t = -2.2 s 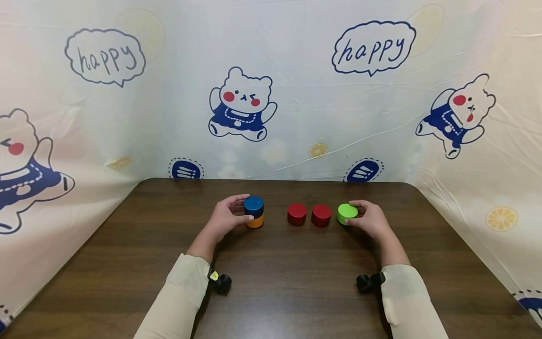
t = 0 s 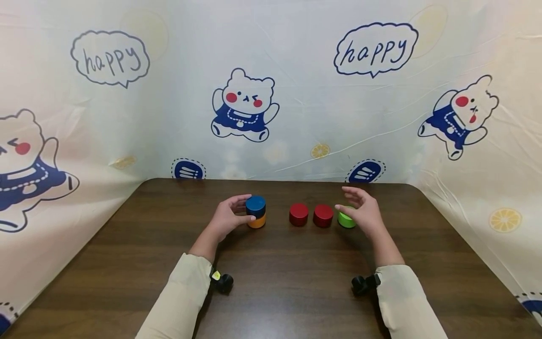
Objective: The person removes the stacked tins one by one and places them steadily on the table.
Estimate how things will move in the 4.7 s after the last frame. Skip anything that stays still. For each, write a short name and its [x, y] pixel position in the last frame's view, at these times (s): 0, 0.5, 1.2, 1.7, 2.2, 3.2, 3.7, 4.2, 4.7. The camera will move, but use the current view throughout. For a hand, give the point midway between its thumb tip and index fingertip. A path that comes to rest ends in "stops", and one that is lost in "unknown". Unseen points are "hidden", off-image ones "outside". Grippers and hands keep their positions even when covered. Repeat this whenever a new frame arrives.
right hand: [332, 197] [325, 198] [308, 204] [294, 204] [279, 201] [252, 204] [247, 206] [249, 207] [255, 207]

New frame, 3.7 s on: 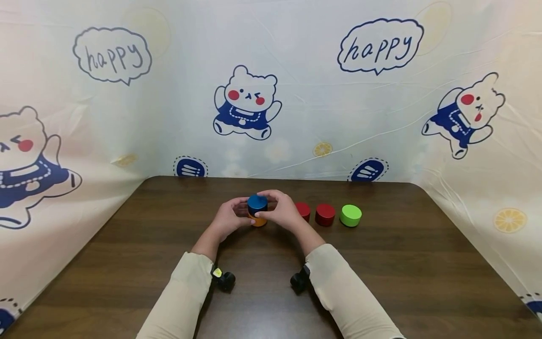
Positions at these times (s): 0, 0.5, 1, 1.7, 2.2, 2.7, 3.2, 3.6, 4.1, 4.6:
blue round tin: [257, 204] [260, 205] [266, 204] [279, 203] [289, 200] [298, 199] [309, 200] [319, 201] [328, 204] [334, 203]
right hand: [249, 204] [251, 205] [258, 205] [270, 204] [281, 201] [290, 201] [302, 202] [312, 202] [321, 205] [327, 205]

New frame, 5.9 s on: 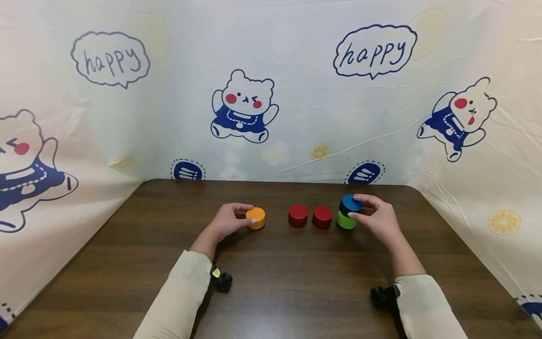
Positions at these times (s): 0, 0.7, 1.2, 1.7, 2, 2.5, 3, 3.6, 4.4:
blue round tin: [351, 205] [365, 206] [372, 210] [372, 215] [372, 218] stops
right hand: [344, 204] [359, 204] [365, 210] [365, 214] stops

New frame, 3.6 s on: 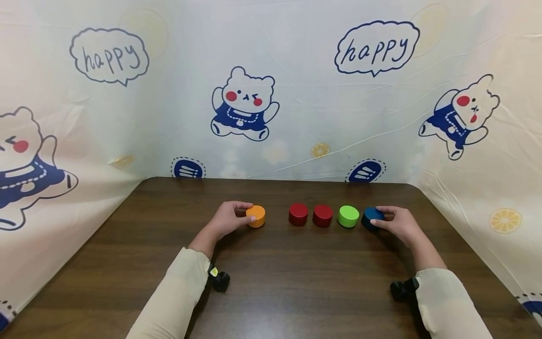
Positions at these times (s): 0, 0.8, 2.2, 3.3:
orange round tin: [256, 216] [261, 215] [271, 214] [272, 214]
left hand: [246, 213] [251, 212] [262, 211] [256, 208]

